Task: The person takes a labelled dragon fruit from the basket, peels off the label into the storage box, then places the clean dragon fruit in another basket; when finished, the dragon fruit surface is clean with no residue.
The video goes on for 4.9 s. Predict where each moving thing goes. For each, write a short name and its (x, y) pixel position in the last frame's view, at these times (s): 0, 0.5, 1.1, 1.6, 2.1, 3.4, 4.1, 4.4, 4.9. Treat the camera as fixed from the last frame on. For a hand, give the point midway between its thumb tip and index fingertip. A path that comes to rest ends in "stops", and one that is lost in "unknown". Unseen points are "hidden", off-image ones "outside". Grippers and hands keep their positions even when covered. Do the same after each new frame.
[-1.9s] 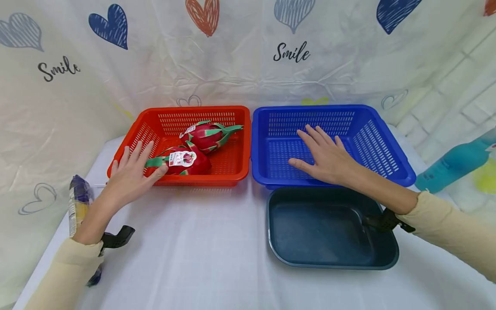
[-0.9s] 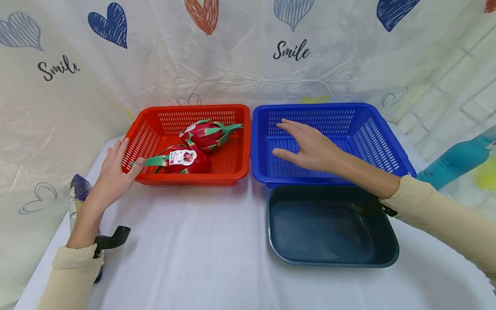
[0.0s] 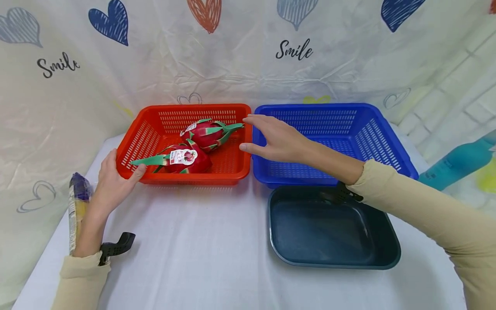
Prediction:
right hand: (248, 134) (217, 135) (195, 145) (179, 148) (176, 148) (173, 151) (176, 157) stops

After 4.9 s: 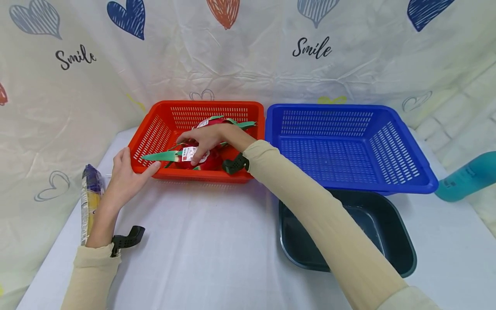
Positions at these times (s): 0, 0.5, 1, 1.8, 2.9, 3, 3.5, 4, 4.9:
red dragon fruit: (197, 156) (197, 156) (197, 156) (197, 156) (195, 148) (195, 146) (199, 136) (199, 137) (202, 174)
white fruit label sticker: (192, 154) (194, 155) (193, 155) (194, 155) (192, 145) (192, 144) (196, 133) (196, 133) (204, 173)
right hand: (188, 153) (185, 153) (186, 155) (187, 155) (184, 144) (184, 142) (188, 129) (188, 127) (193, 165)

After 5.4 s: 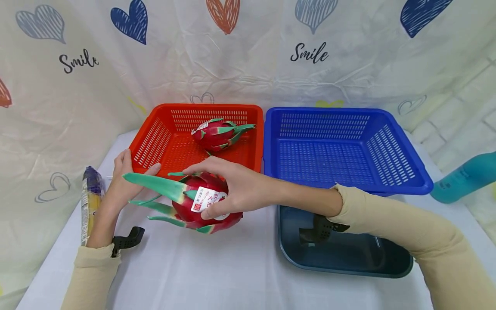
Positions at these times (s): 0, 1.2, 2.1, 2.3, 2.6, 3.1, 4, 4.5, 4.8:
red dragon fruit: (205, 202) (214, 225) stops
white fruit label sticker: (209, 202) (211, 224) (212, 223) stops
left hand: (149, 156) (148, 155) (147, 155) (145, 151) (169, 169) (189, 201) (215, 215) stops
right hand: (200, 194) (202, 222) (204, 222) (204, 221) (205, 220) (208, 223) (217, 221) (217, 218) (216, 217)

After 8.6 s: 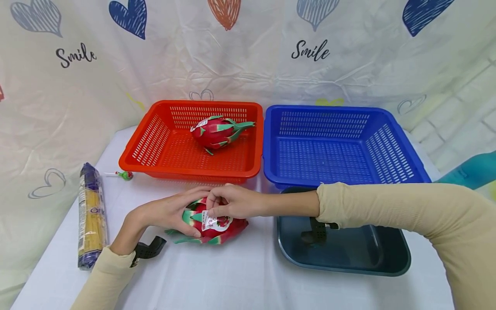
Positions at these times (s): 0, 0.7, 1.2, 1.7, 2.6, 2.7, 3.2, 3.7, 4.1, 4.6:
white fruit label sticker: (216, 221) (216, 222) (217, 222) (220, 222) (218, 219) (221, 221) (250, 227) (275, 220) (291, 220) (300, 223)
right hand: (215, 215) (216, 216) (216, 215) (217, 216) (220, 211) (221, 214) (249, 218) (274, 217) (290, 216) (300, 219)

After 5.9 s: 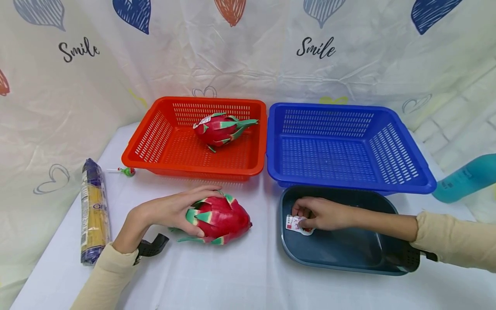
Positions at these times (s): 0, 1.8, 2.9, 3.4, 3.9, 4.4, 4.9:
right hand: (303, 222) (305, 219) (351, 178) (396, 157) (423, 152) (418, 158) (418, 161)

